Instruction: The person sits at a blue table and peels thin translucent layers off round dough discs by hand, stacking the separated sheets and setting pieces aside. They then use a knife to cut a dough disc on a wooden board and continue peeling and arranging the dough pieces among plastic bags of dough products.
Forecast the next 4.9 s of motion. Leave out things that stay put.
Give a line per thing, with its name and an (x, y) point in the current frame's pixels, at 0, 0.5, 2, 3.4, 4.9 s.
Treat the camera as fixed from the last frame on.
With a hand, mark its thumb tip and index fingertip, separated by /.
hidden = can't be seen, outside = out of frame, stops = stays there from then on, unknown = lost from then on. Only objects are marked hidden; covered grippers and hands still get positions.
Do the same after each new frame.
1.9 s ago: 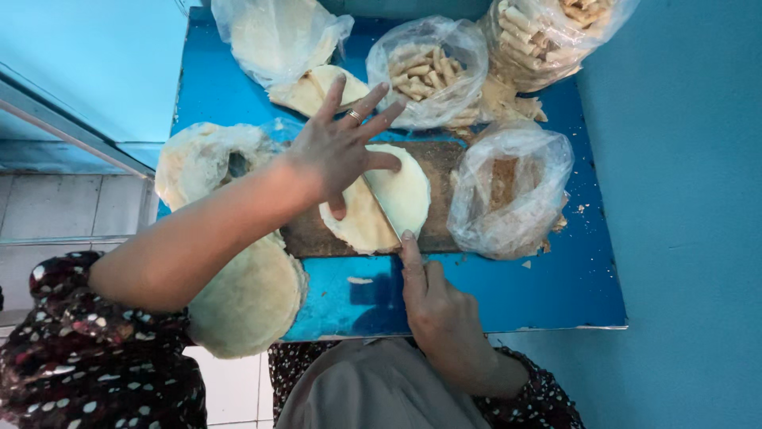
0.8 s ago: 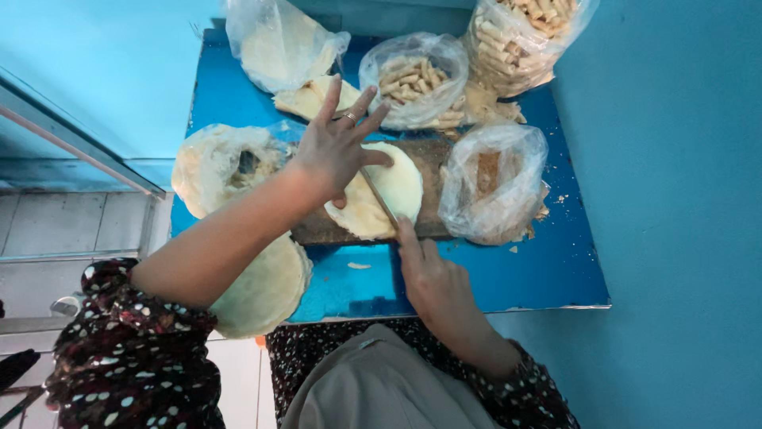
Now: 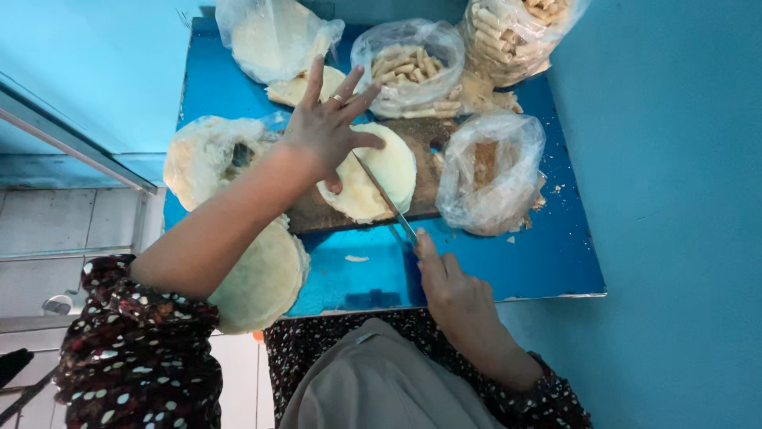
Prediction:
kitchen knife with wooden handle: (396, 211) (390, 198) (443, 233) (397, 200) (550, 205)
stack of pale dough sheets: (368, 174) (368, 174) (368, 174) (368, 174) (352, 174)
left hand: (329, 192)/(380, 145) (327, 193)/(379, 144) (331, 189)/(389, 116) (332, 189)/(389, 136) (349, 205)/(351, 197)
right hand: (419, 267)/(421, 231) (408, 242)/(407, 207) (481, 285)/(478, 240) (417, 239)/(414, 203) (516, 254)/(540, 212)

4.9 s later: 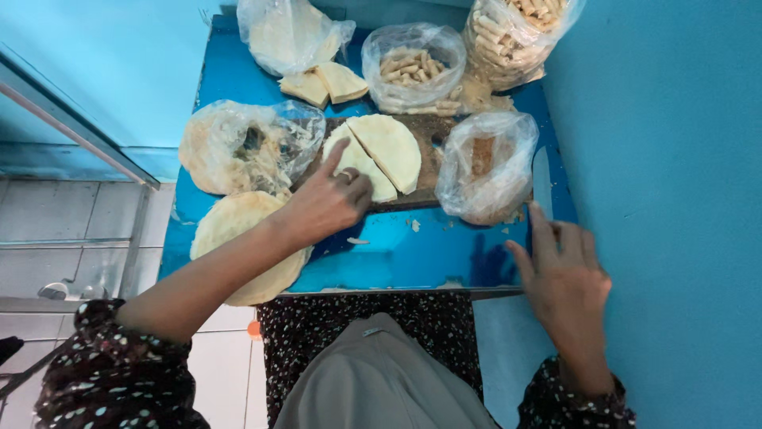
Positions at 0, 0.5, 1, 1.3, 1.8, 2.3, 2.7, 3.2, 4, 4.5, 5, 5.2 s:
kitchen knife with wooden handle: (543, 197) (540, 210) (540, 210) (540, 210) (563, 215) (547, 202) stops
stack of pale dough sheets: (358, 163) (355, 147) (389, 133) (460, 175) (380, 161) (388, 175) (415, 195) (420, 174) (393, 149) (393, 151) (399, 152) (403, 141)
left hand: (353, 197)/(355, 190) (354, 150)/(348, 144) (359, 128)/(362, 107) (451, 219)/(464, 170) (403, 156)/(420, 136) (405, 171)/(422, 144) (418, 218)/(458, 144) (390, 233)/(408, 131) (411, 181)/(392, 147) (394, 223)/(374, 181) (359, 177)/(319, 130) (392, 170)/(339, 97)
right hand: (510, 247)/(534, 206) (394, 197)/(399, 122) (396, 124)/(394, 103) (470, 166)/(479, 132) (522, 261)/(548, 229) (540, 241)/(575, 204) (453, 203)/(404, 181) (441, 177)/(437, 157) (375, 135)/(354, 102) (373, 136)/(344, 108) (390, 138)/(379, 108) (411, 138)/(402, 106)

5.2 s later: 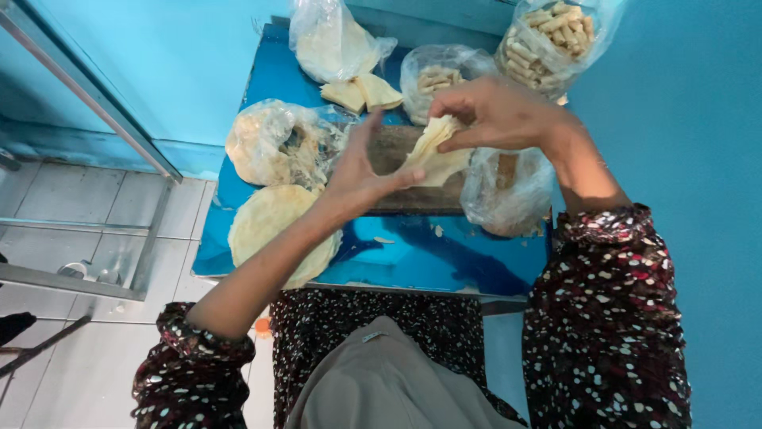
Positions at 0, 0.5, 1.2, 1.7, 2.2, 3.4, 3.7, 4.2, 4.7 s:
stack of pale dough sheets: (435, 153) (418, 157) (441, 123) (398, 127) (376, 133) (385, 180) stops
thin translucent dough sheet: hidden (386, 205) (417, 182) (417, 182) (417, 182) (488, 183) (431, 174) (416, 164) (396, 149)
left hand: (422, 179)/(377, 108) (396, 186)/(391, 172) (373, 107)/(411, 158) (365, 122)/(356, 94) (349, 127)/(341, 108) (355, 178)/(348, 157) (386, 171)/(374, 151) (384, 197)/(391, 186) (401, 160)/(406, 125)
right hand: (443, 150)/(436, 121) (446, 141)/(440, 114) (457, 100)/(450, 80) (426, 115)/(420, 90) (410, 126)/(402, 116) (501, 164)/(502, 155) (443, 159)/(442, 151) (441, 144)/(431, 146) (416, 127)/(407, 109)

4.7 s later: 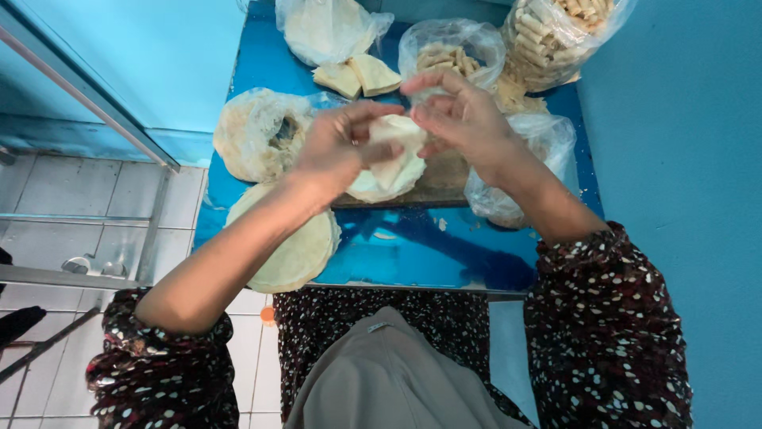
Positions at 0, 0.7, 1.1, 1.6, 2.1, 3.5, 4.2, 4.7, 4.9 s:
stack of pale dough sheets: (387, 179) (387, 179) (387, 179) (387, 179) (387, 179) (405, 163) (402, 168) (398, 173) (398, 173)
thin translucent dough sheet: (395, 145) (391, 141) (376, 168) (377, 163) (379, 170) hidden hidden hidden hidden
left hand: (402, 151)/(407, 112) (352, 119)/(332, 80) (364, 137)/(397, 133) (362, 165)/(364, 149) (349, 167)/(348, 145) (399, 192)/(406, 168) (381, 193)/(383, 150) (382, 194)/(412, 158) (384, 188)/(413, 137)
right hand: (417, 115)/(407, 94) (409, 158)/(400, 145) (396, 167)/(384, 146) (409, 149)/(401, 142) (404, 161)/(405, 150) (423, 155)/(415, 110) (431, 143)/(428, 99) (565, 256)/(605, 232) (584, 255)/(606, 239)

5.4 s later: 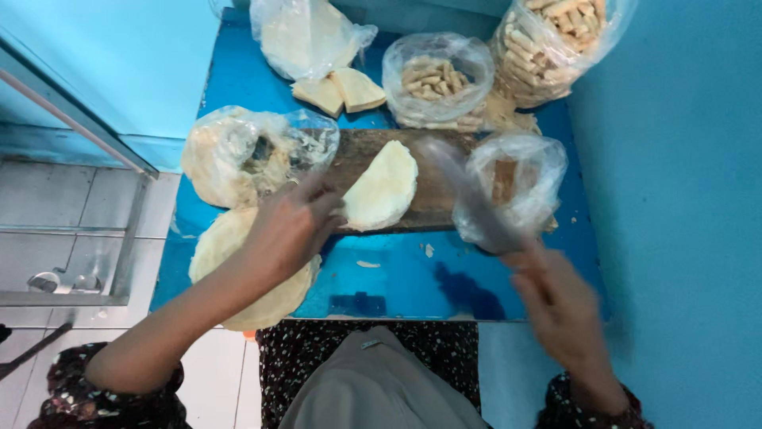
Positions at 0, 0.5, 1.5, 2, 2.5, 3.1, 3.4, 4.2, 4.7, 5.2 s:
kitchen knife with wooden handle: (488, 220) (413, 198) (415, 201) (425, 210) (406, 200) (425, 225) (415, 211) (433, 233) (412, 210) (523, 279)
left hand: (339, 225)/(340, 209) (332, 246)/(346, 213) (356, 208)/(398, 175) (383, 183)/(398, 172) (360, 196)/(403, 173) (371, 188)/(397, 168) (359, 196)/(405, 173) (393, 174)/(387, 167) (397, 174)/(401, 159) (358, 194)/(390, 136)
right hand: (520, 279)/(528, 236) (458, 253)/(451, 213) (455, 270)/(442, 227) (464, 276)/(458, 231) (428, 239)/(424, 203) (454, 275)/(452, 239) (437, 254)/(436, 218) (463, 277)/(460, 241) (428, 241)/(425, 208) (561, 324)/(569, 286)

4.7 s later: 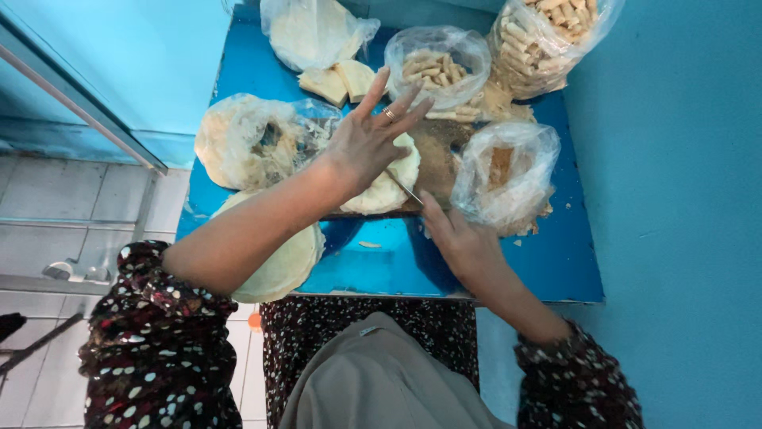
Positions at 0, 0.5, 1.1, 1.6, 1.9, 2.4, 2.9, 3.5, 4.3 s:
kitchen knife with wooden handle: (411, 194) (516, 259) (559, 210) (559, 217) (559, 217) (559, 217) (559, 217) (559, 217) hidden
stack of pale dough sheets: (383, 179) (383, 179) (383, 179) (388, 187) (369, 191) (405, 156) (337, 113) (298, 195) (363, 216)
quarter wedge of dough sheets: hidden (404, 163) (404, 163) (404, 163) (404, 163) (404, 163) (404, 163) (396, 163) (365, 210)
left hand: (398, 163)/(402, 150) (360, 182)/(391, 125) (369, 196)/(353, 166) (377, 198)/(370, 166) (367, 189)/(361, 138) (420, 144)/(415, 104) (327, 118)/(305, 80) (281, 199)/(277, 169) (354, 221)/(346, 194)
right hand: (427, 227)/(424, 195) (554, 304)/(561, 267) (547, 255)/(566, 223) (539, 255)/(572, 216) (545, 251)/(581, 211) (537, 247)/(570, 208) (443, 198)/(440, 160) (404, 167)/(380, 142) (375, 231)/(343, 182)

